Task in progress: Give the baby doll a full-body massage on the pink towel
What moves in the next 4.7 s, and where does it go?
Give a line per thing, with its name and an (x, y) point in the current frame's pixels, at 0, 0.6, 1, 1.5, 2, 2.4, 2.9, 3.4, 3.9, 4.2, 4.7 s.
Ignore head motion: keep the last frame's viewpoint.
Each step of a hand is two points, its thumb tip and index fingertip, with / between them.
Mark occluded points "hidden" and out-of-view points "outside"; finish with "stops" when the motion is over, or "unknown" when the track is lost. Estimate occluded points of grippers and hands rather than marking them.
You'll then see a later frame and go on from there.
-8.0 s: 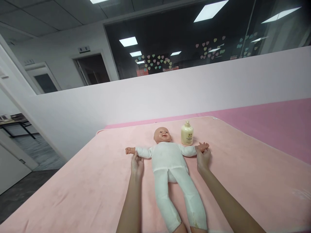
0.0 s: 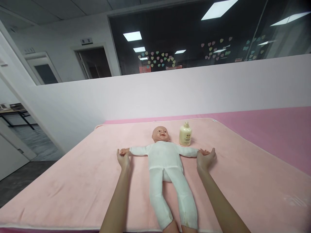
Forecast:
left hand: (128, 152)/(119, 149) (148, 160)/(153, 157) (146, 161)/(152, 155) (146, 160)/(152, 154) (147, 157)/(151, 155) (147, 156)/(148, 161) (143, 160)/(145, 158) (127, 149)/(123, 147) (123, 152)/(122, 148) (121, 154)/(120, 149) (118, 154)/(117, 150)
right hand: (200, 152)/(214, 148) (180, 155)/(176, 154) (180, 155)/(177, 154) (181, 156)/(177, 154) (182, 159)/(178, 158) (185, 166)/(181, 163) (193, 162)/(193, 159) (215, 150)/(202, 150) (216, 147)/(204, 154) (217, 152)/(203, 159) (209, 151)/(198, 145)

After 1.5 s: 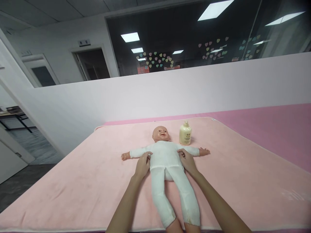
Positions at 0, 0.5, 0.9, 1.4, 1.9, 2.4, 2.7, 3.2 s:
left hand: (147, 160)/(153, 154) (148, 157)/(152, 155) (148, 156)/(149, 161) (144, 160)/(146, 158) (128, 150)/(124, 148) (124, 153)/(122, 149) (122, 155)/(121, 150) (119, 155)/(118, 151)
right hand: (181, 155)/(177, 153) (183, 158)/(179, 157) (186, 165)/(182, 162) (194, 160)/(194, 158) (215, 149)/(202, 149) (216, 146)/(204, 153) (217, 150)/(203, 158) (209, 149)/(199, 144)

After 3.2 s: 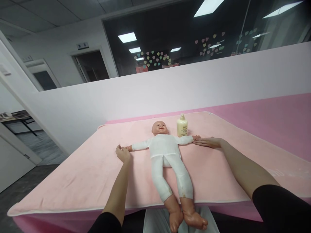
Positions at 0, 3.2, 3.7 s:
left hand: (122, 148)/(120, 145) (153, 132)/(152, 135) (151, 132)/(150, 134)
right hand: (202, 138)/(194, 135) (173, 133)/(173, 131) unknown

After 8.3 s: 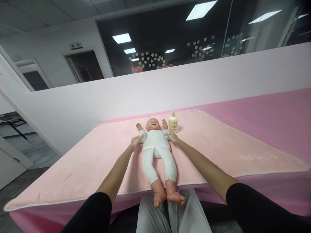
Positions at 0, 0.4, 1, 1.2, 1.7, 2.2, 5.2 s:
left hand: (144, 136)/(144, 137) (144, 132)/(142, 138) (143, 132)/(141, 139) (144, 133)/(142, 140) (144, 143)/(143, 139) (143, 142)/(143, 140) (143, 136)/(142, 140)

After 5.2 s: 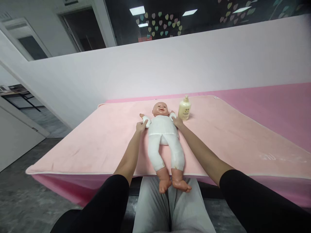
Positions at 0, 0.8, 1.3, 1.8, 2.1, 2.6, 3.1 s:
left hand: (148, 120)/(148, 124) (148, 128)/(148, 126) (149, 122)/(148, 124) (149, 120)/(145, 125) (150, 122)/(149, 124) (148, 128)/(147, 126) (150, 124)/(149, 125)
right hand: (170, 116)/(171, 118) (177, 124)/(176, 121) (176, 120)/(176, 116) (175, 119)/(175, 118) (175, 121)/(175, 119) (177, 124)/(176, 122) (177, 121)/(176, 116)

